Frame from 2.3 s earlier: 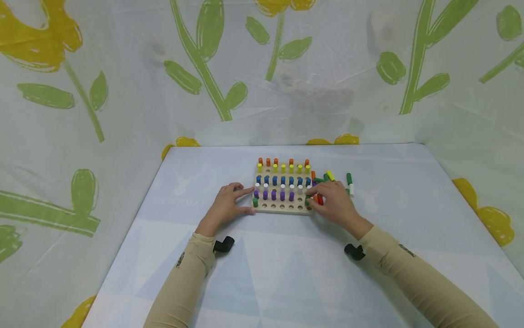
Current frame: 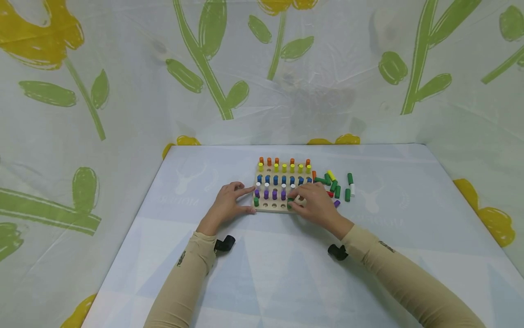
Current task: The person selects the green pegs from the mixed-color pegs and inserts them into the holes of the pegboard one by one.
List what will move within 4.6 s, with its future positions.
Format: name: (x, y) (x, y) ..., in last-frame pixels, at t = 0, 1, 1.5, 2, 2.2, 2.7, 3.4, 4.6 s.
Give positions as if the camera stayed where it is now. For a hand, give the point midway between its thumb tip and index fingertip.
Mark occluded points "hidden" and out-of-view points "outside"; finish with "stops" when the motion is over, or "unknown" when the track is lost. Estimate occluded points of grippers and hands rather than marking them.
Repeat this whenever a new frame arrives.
green wooden peg: (290, 204) (284, 204) (281, 204) (279, 203) (277, 203) (274, 203) (270, 203) (265, 202)
right hand: (287, 201) (282, 202) (279, 202) (276, 202) (274, 201) (272, 202) (268, 202) (262, 201)

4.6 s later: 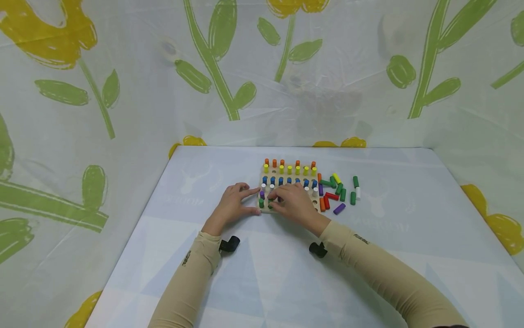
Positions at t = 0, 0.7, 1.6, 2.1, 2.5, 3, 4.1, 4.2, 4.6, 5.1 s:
right hand: (268, 202) (268, 203) (272, 202) (277, 203) (280, 203) (286, 204) (297, 205) (298, 205) (301, 205) (306, 202)

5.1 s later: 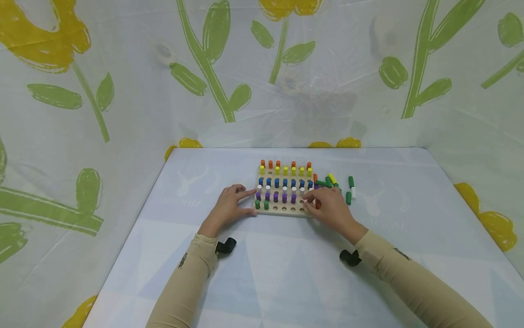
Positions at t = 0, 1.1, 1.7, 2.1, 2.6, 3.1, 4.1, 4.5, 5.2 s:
right hand: (302, 203) (314, 197) (319, 193) (319, 189) (318, 187) stops

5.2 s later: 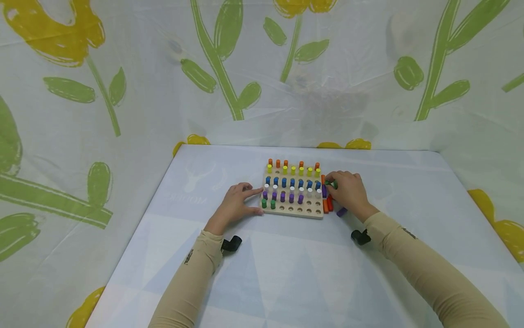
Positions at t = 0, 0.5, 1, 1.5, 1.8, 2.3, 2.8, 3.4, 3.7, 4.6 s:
green wooden peg: (330, 184) (331, 184) (331, 184) (332, 186) (332, 187) (331, 188) (330, 190) (327, 193) (325, 195) (319, 201)
right hand: (326, 185) (328, 185) (329, 185) (330, 187) (329, 188) (328, 190) (327, 193) (325, 195) (323, 196) (316, 200)

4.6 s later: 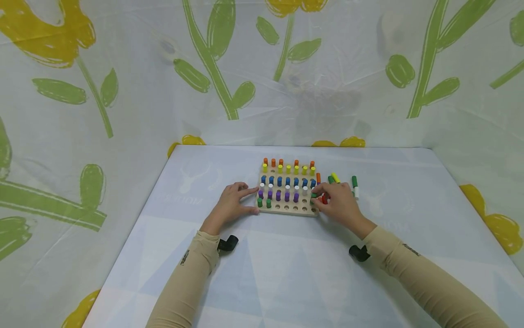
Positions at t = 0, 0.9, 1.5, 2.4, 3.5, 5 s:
green wooden peg: (314, 200) (306, 202) (301, 200) (294, 202) (284, 203) (277, 204)
right hand: (311, 198) (303, 200) (297, 202) (291, 203) (282, 204) (277, 205)

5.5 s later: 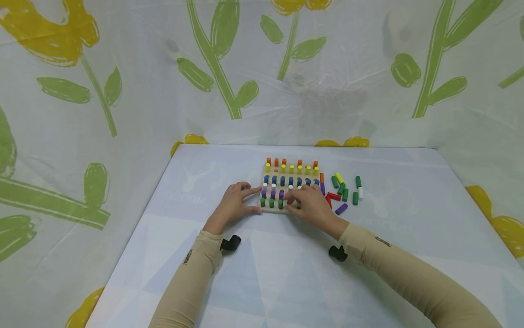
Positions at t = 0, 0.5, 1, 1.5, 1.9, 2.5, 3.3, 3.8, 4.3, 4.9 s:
right hand: (284, 206) (289, 206) (294, 207) (300, 208) (304, 207) (310, 208) (318, 205) (324, 203) (328, 200) (331, 197)

